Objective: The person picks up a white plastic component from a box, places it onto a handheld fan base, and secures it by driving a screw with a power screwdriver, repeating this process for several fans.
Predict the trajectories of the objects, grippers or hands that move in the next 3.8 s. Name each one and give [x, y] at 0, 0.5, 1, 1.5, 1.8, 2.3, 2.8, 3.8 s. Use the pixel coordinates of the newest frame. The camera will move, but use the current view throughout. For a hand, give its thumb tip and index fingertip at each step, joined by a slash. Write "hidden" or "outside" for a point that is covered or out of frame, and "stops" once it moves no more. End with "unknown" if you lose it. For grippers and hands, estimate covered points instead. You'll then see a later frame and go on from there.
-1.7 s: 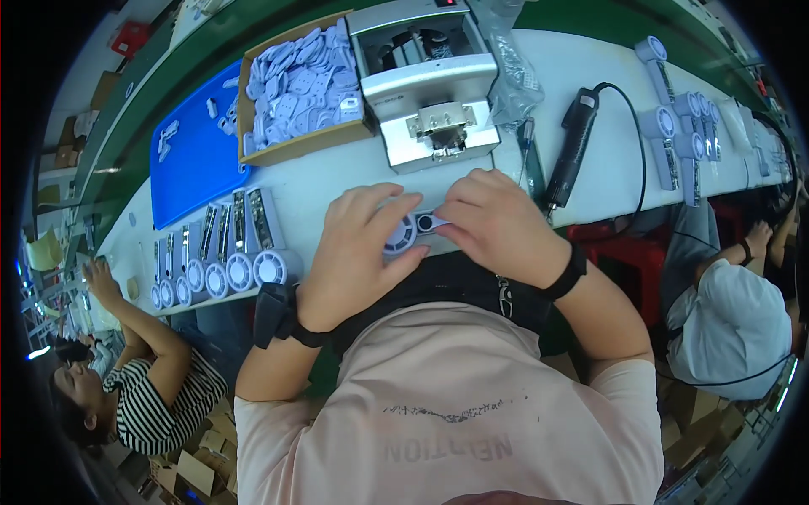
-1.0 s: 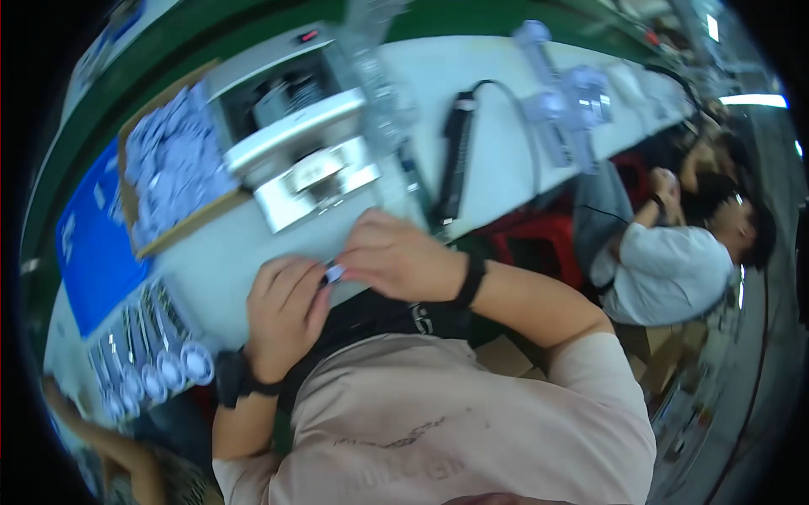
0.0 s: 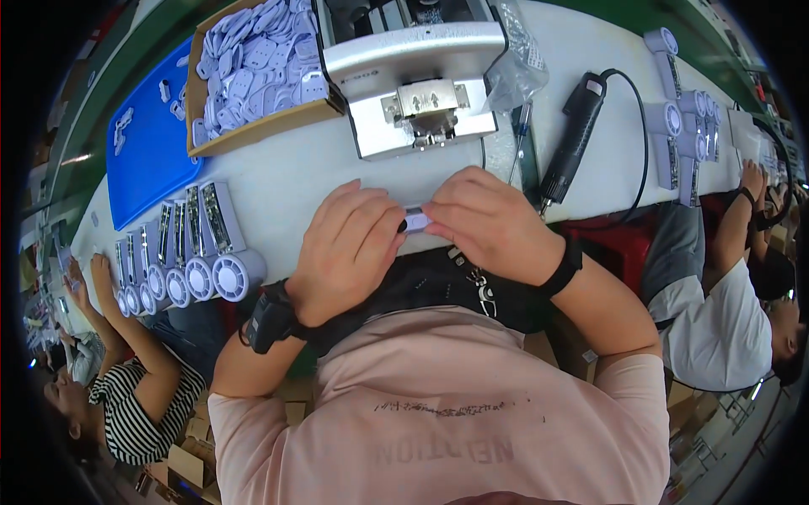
lavender handheld fan: [412, 221] [413, 215] [417, 211] [413, 216] [425, 226] [421, 238] [414, 251] [152, 227]
left hand: [398, 235]/[402, 213] [395, 230]/[401, 207] [403, 228]/[411, 208] [401, 229]/[407, 213] [415, 243]/[416, 228] [418, 262]/[414, 215] [414, 272]/[415, 225] [180, 237]/[152, 204]
right hand: [437, 234]/[432, 214] [444, 225]/[437, 208] [439, 227]/[444, 212] [438, 219]/[451, 195] [441, 228]/[450, 199] [445, 254]/[442, 220] [452, 265]/[436, 231] [425, 218]/[423, 193]

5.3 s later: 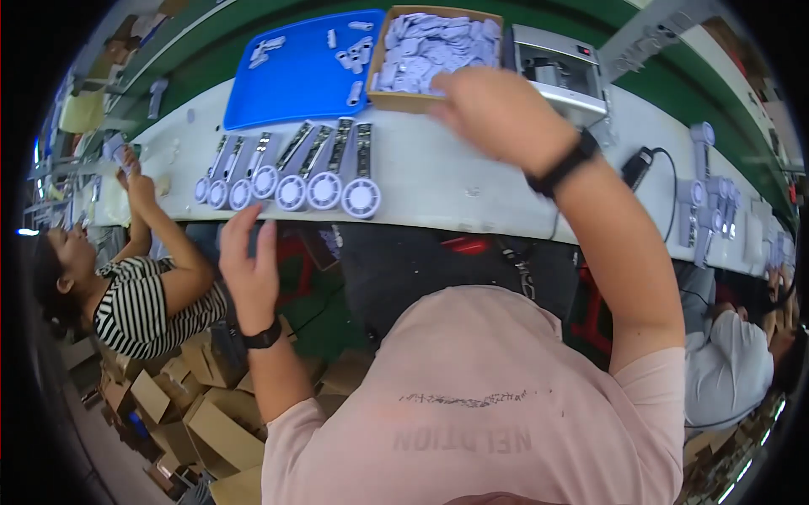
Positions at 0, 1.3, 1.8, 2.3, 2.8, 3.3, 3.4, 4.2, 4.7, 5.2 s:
lavender handheld fan: [363, 173] [363, 173] [377, 159] [475, 190] [470, 186] [476, 183] [481, 182] [489, 190] [388, 192] [198, 153]
small lavender cover with black button: hidden [464, 183] [488, 193] [509, 200] [477, 196] [479, 200] [481, 204] hidden hidden hidden
left hand: [269, 224]/[260, 206] [437, 208]/[436, 191] [394, 191]/[375, 164] [455, 211]/[476, 184] [468, 204]/[472, 186] [467, 209]/[474, 197] [465, 207]/[471, 195] [465, 227]/[469, 203] [431, 213]/[433, 191] [208, 160]/[201, 152]
right hand: [447, 114]/[448, 96] [469, 197]/[463, 179] [501, 203]/[499, 191] [525, 215]/[521, 197] [492, 209]/[486, 194] [494, 211]/[491, 194] [494, 208]/[493, 190] [484, 225]/[482, 202] [498, 203]/[497, 185] [362, 171]/[337, 162]

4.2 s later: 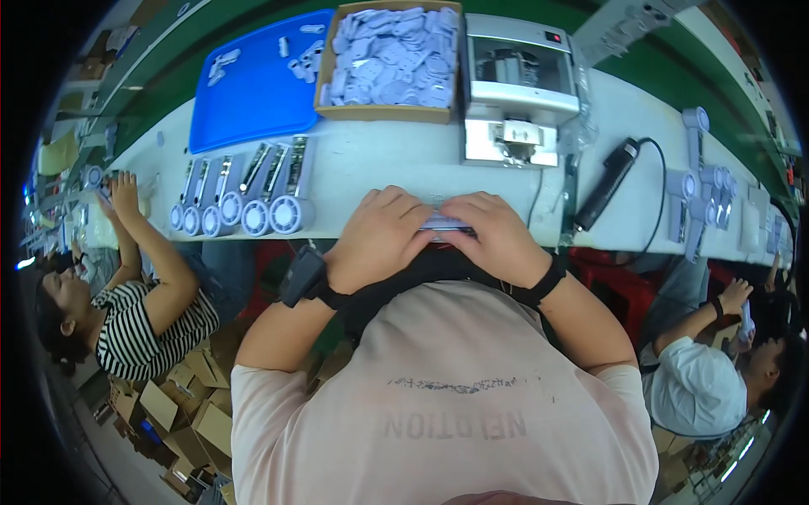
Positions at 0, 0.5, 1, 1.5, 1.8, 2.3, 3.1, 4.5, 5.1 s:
lavender handheld fan: [439, 223] [333, 250] [184, 174] [105, 177] stops
lavender handheld fan: [292, 189] [292, 189] [302, 188] [428, 223] [422, 220] [441, 212] [438, 218] [436, 229] [177, 169]
small lavender cover with black button: hidden hidden hidden hidden hidden [437, 235] [442, 219] [437, 232] hidden
left hand: [433, 241]/[436, 216] [394, 232]/[395, 210] [186, 181]/[178, 174] [240, 116]/[234, 107] [306, 71]/[298, 55] [422, 243]/[425, 223] [434, 230]/[437, 218] [440, 246]/[440, 222] [210, 169]/[200, 154]
right hand: [452, 238]/[449, 214] [463, 219]/[462, 198] [327, 188]/[302, 181] [438, 231]/[425, 208] [462, 238]/[457, 205] [457, 250]/[447, 231] [462, 228]/[456, 215] [460, 241]/[455, 224] [424, 212]/[417, 185]

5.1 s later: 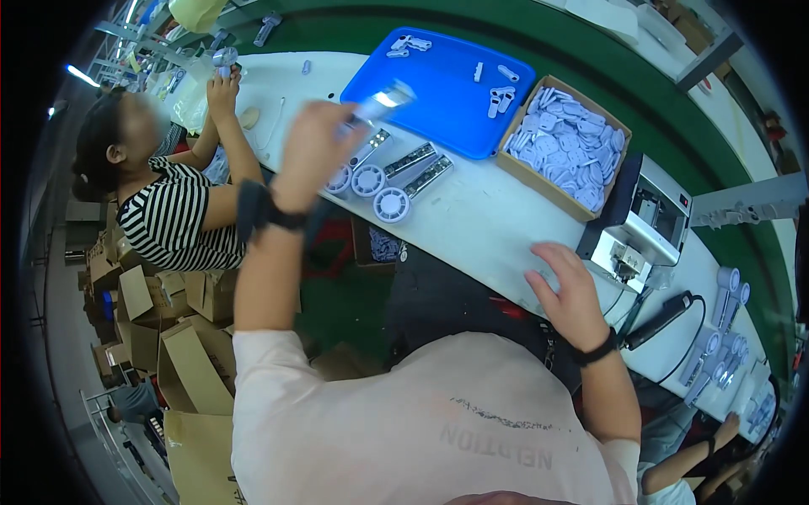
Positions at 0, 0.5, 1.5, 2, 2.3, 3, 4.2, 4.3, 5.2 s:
lavender handheld fan: [364, 111] [303, 120] stops
lavender handheld fan: [412, 188] [410, 200] [589, 294] [589, 294] [566, 297] [567, 292] [576, 314] stops
small lavender cover with black button: hidden hidden [559, 299] [573, 313] [553, 296] [553, 297] hidden hidden hidden
left hand: [361, 130]/[358, 109] [301, 118]/[292, 110] [540, 300]/[552, 285] [534, 312]/[542, 287] [537, 300]/[554, 277] [541, 304]/[553, 292] [543, 310]/[557, 294] [541, 311]/[555, 293] [539, 321]/[546, 299]
right hand: [534, 276]/[538, 252] [437, 199]/[426, 181] [559, 317]/[577, 289] [571, 330]/[580, 316] [565, 311]/[570, 299] [565, 315]/[569, 302] [555, 326]/[564, 309] stops

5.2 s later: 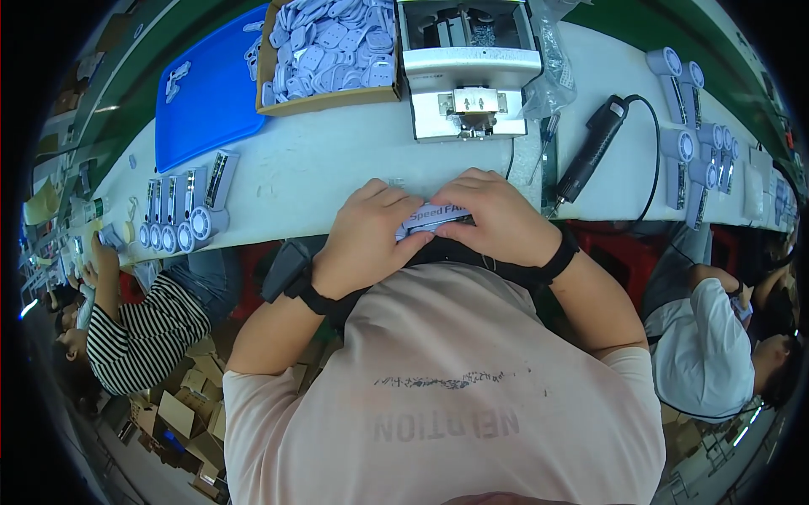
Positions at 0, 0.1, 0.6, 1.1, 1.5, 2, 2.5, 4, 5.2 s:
lavender handheld fan: [430, 217] [430, 217] [429, 220] [434, 224] [181, 218] [129, 204] [136, 193] [139, 207] [139, 207]
lavender handheld fan: [211, 199] [211, 199] [211, 199] [211, 199] [216, 199] [223, 198] [311, 197] [379, 201] [406, 209]
small lavender cover with black button: hidden hidden hidden hidden hidden hidden hidden [406, 192] [413, 215]
left hand: [428, 236]/[422, 208] [426, 235]/[423, 203] [422, 237]/[424, 205] [441, 225]/[434, 206] [215, 212]/[199, 185] [139, 199]/[136, 196] [152, 187]/[142, 181] [392, 209]/[386, 179] [400, 223]/[401, 193]
right hand: [449, 231]/[442, 207] [448, 229]/[441, 205] [447, 234]/[441, 205] [460, 225]/[453, 198] [376, 208]/[361, 171] [255, 175]/[232, 166] [361, 192]/[340, 172] [432, 201]/[424, 186] [431, 225]/[423, 195]

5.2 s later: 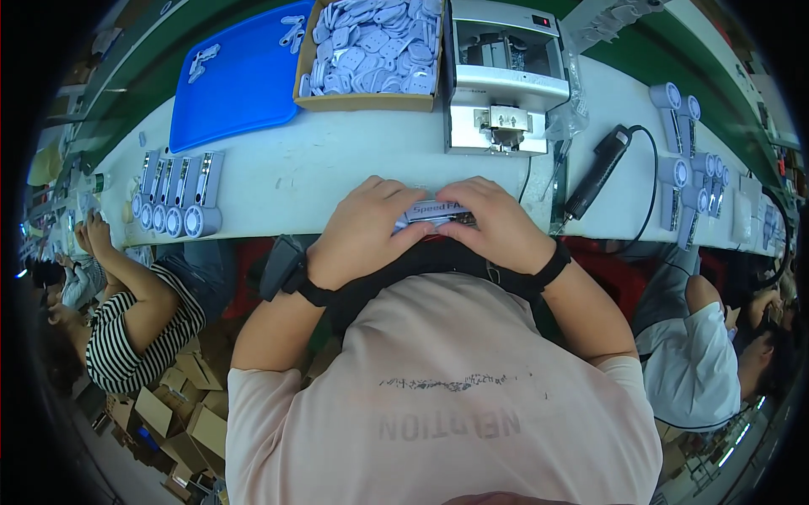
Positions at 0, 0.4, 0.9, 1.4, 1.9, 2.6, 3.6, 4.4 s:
lavender handheld fan: [430, 213] [432, 219] [446, 219] [103, 172] [107, 180] [114, 191] hidden hidden
black power screwdriver: [599, 172] [599, 172] [599, 172] [599, 172] [599, 172] [599, 172] [599, 172] [685, 216]
left hand: [419, 228]/[422, 199] [426, 234]/[428, 204] [427, 229]/[427, 207] [130, 165]/[121, 155] [157, 132]/[152, 127] [314, 92]/[312, 85] [260, 80]/[248, 73] [320, 129]/[310, 116]
right hand: [448, 232]/[443, 203] [448, 234]/[441, 206] [462, 227]/[454, 200] [466, 217]/[465, 195] [463, 217]/[465, 199] [451, 209]/[452, 189] [551, 211]/[560, 198] [658, 215]/[672, 218]

